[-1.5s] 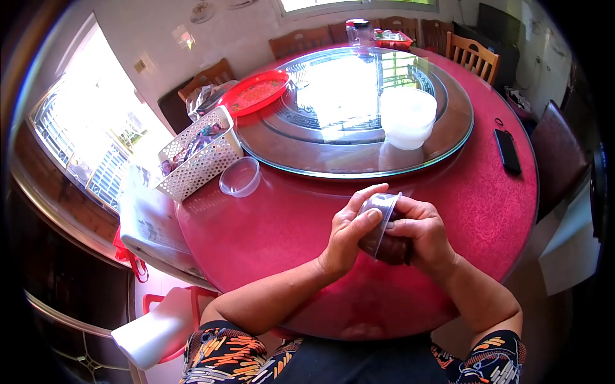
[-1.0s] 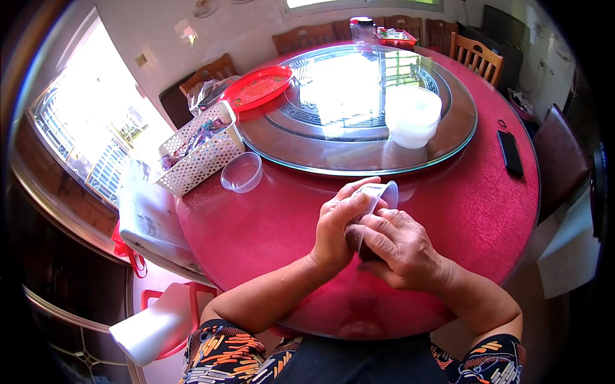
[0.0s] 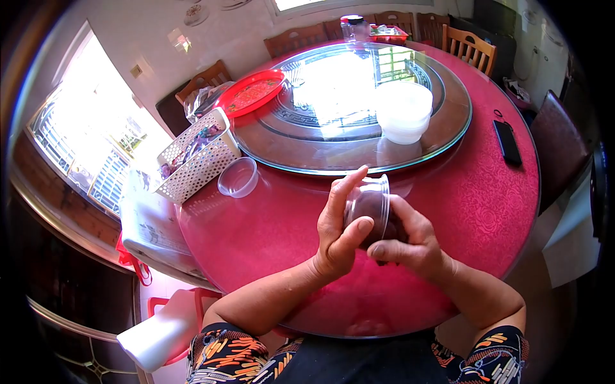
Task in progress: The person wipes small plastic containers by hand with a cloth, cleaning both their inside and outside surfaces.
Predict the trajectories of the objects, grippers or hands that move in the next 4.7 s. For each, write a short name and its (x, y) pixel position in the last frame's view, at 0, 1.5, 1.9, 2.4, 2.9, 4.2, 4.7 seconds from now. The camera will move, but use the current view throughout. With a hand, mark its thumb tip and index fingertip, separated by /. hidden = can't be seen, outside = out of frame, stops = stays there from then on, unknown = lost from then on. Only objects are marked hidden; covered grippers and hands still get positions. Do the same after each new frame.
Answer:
dark brown cloth: (381, 226) (382, 230) (375, 227) (384, 225) (369, 239) (374, 225) (375, 219)
left hand: (367, 222)/(361, 170) (360, 203)/(365, 169) (351, 182)/(378, 192) (371, 219)/(367, 170) (360, 194)/(372, 177) (348, 182)/(369, 174) (348, 184)/(383, 191)
right hand: (371, 250)/(367, 205) (359, 272)/(366, 198) (364, 255)/(365, 212) (382, 247)/(366, 202) (373, 244)/(348, 223) (374, 239)/(371, 222) (381, 221)/(370, 210)

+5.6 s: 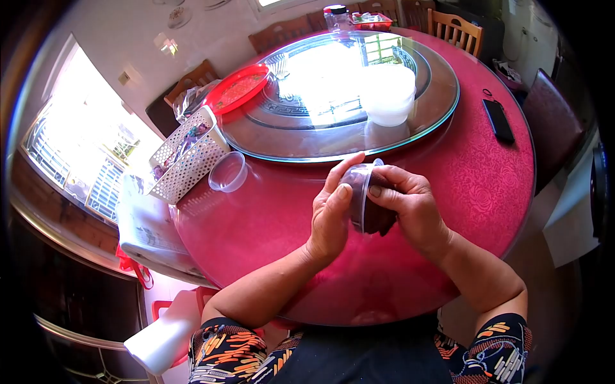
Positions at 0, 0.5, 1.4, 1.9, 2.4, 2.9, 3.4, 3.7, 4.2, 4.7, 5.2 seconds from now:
clear plastic container: (359, 196) (350, 191) (341, 189) (349, 195) (352, 196) (357, 198) (353, 196) (359, 202) (350, 191) (362, 183) (349, 194)
dark brown cloth: (374, 208) (366, 198) (368, 227) (378, 197) (360, 227) (363, 221) (355, 209) (370, 220) (354, 215) (375, 192) (352, 224)
left hand: (345, 184)/(357, 153) (332, 174)/(348, 151) (318, 171)/(339, 151) (332, 174)/(353, 153) (331, 186)/(355, 158) (335, 176)/(362, 163) (332, 173)/(361, 165) (339, 177)/(367, 164) (318, 165)/(359, 167) (357, 197)/(340, 139) (325, 186)/(348, 152)
right hand: (370, 188)/(361, 180) (368, 204)/(363, 196) (356, 225)/(350, 212) (385, 175)/(364, 164) (354, 233)/(346, 212) (354, 231)/(349, 214) (352, 232)/(345, 216) (361, 204)/(358, 194) (345, 248)/(340, 213) (379, 210)/(361, 173) (353, 235)/(333, 209)

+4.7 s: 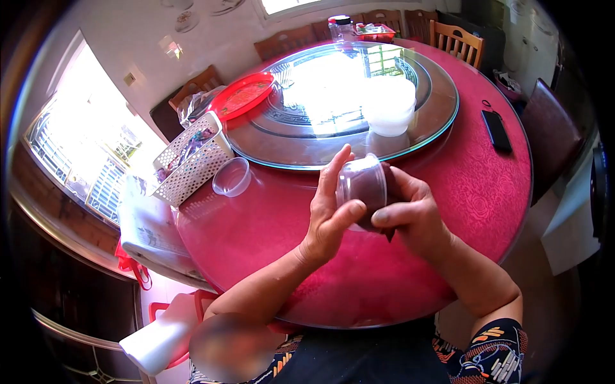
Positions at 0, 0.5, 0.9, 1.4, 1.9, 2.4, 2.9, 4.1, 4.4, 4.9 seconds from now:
clear plastic container: (363, 189) (351, 199) (357, 202) (373, 192) (356, 211) (354, 205) (360, 206) (359, 213) (360, 216) (367, 219)
dark brown cloth: (375, 198) (353, 228) (362, 226) (376, 198) (369, 219) (358, 215) (366, 218) (356, 222) (362, 219) (375, 242)
left hand: (358, 202)/(343, 148) (329, 191)/(350, 161) (333, 173)/(352, 161) (373, 214)/(355, 155) (343, 185)/(354, 166) (336, 183)/(359, 167) (359, 198)/(361, 171) (345, 179)/(377, 185) (350, 188)/(365, 180) (367, 207)/(374, 183)
right hand: (378, 215)/(363, 180) (353, 238)/(335, 213) (358, 226)/(352, 208) (386, 181)/(371, 168) (368, 204)/(358, 191) (358, 233)/(346, 222) (364, 218)/(357, 201) (359, 231)/(354, 220) (362, 216)/(358, 200) (361, 227)/(354, 225)

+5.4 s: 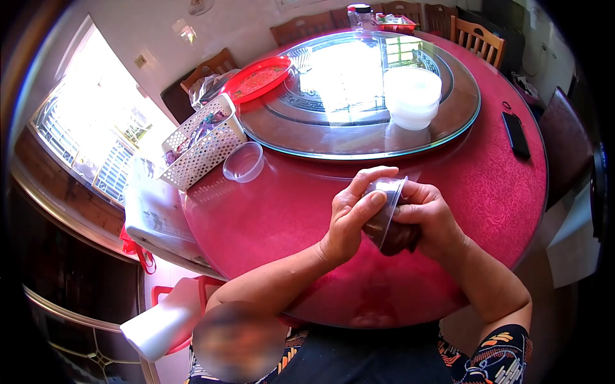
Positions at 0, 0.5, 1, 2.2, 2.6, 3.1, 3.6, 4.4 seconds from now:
clear plastic container: (382, 210) (381, 212) (388, 218) (364, 180) (382, 211) (362, 190) (378, 204) (375, 201)
dark brown cloth: (394, 233) (384, 234) (397, 242) (407, 162) (405, 174) (398, 201) (410, 191) (404, 190)
left hand: (378, 193)/(392, 169) (380, 196)/(392, 176) (384, 212)/(394, 172) (324, 146)/(369, 143) (360, 172)/(389, 160) (342, 178)/(359, 132) (357, 154)/(393, 168) (371, 180)/(384, 156)
right hand: (393, 208)/(380, 196) (372, 235)/(367, 223) (388, 223)/(373, 210) (406, 177)/(403, 158) (398, 191)/(396, 166) (402, 212)/(388, 180) (400, 206)/(400, 199) (391, 201)/(393, 190)

